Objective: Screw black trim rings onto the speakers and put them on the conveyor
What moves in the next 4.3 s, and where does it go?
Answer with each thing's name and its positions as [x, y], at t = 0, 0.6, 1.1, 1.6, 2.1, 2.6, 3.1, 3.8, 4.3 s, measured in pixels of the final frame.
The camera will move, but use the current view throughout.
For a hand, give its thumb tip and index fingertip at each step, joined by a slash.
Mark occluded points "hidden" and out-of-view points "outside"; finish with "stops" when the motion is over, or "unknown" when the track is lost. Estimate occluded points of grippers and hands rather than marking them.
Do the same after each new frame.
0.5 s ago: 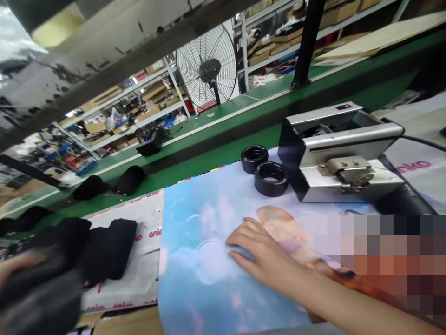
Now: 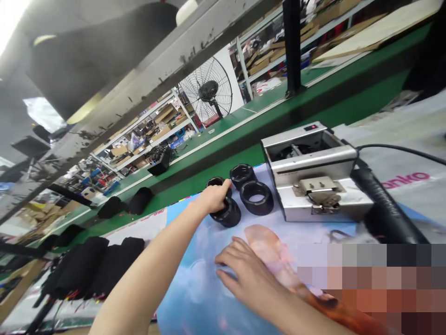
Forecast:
black trim ring: hidden hidden [228, 212] [228, 212] [236, 239] [242, 256] [235, 253] [231, 253] [235, 252]
black trim ring: hidden hidden hidden [212, 173] [198, 178] [193, 204] [184, 218] [189, 230] [203, 194]
left hand: [230, 201]/[229, 190] [225, 203]/[230, 179] [232, 196]/[227, 182] [228, 179]/[225, 177] [215, 187]/[215, 188] [201, 209]/[200, 208] [201, 228]/[198, 214] [198, 226]/[193, 214] [209, 201]/[200, 182]
right hand: [219, 270]/[216, 270] [219, 271]/[216, 272] [221, 269]/[218, 273] [223, 265]/[217, 267] [228, 258]/[225, 235] [232, 241]/[233, 240] [238, 259]/[231, 244] [237, 261]/[237, 257] [239, 268]/[229, 247]

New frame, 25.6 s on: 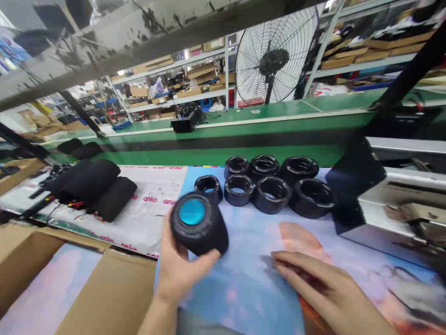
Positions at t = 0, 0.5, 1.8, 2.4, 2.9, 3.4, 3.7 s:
black cylindrical speaker: [199, 224] [242, 239] [289, 285] [268, 269] [275, 265] [272, 266] [273, 269]
black trim ring: hidden hidden [326, 182] [326, 182] [323, 173] [294, 227] [275, 264]
left hand: [213, 240]/[183, 206] [254, 285]/[218, 215] [288, 279]/[267, 229] [281, 288]/[253, 224] [309, 333]/[265, 223] outside/[255, 215] outside/[250, 214]
right hand: [278, 265]/[269, 257] [250, 266]/[252, 216] outside/[280, 246] [331, 233]/[312, 195] [332, 202]/[317, 192] unknown

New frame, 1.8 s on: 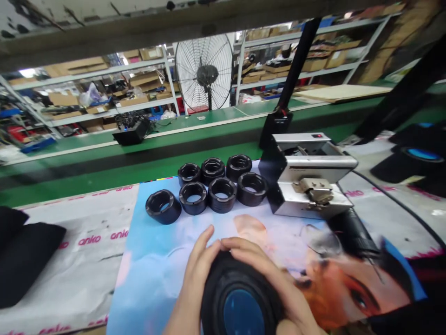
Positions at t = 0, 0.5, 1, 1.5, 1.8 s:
black cylindrical speaker: [240, 300] [224, 286] [226, 283] stops
black trim ring: [252, 182] [252, 182] [248, 175] [236, 233] [227, 280]
left hand: [241, 288]/[218, 241] [239, 299]/[209, 237] outside/[212, 238] outside/[205, 229] outside/[203, 228]
right hand: outside/[232, 253] [262, 228]/[245, 196] [258, 200]/[249, 191] unknown

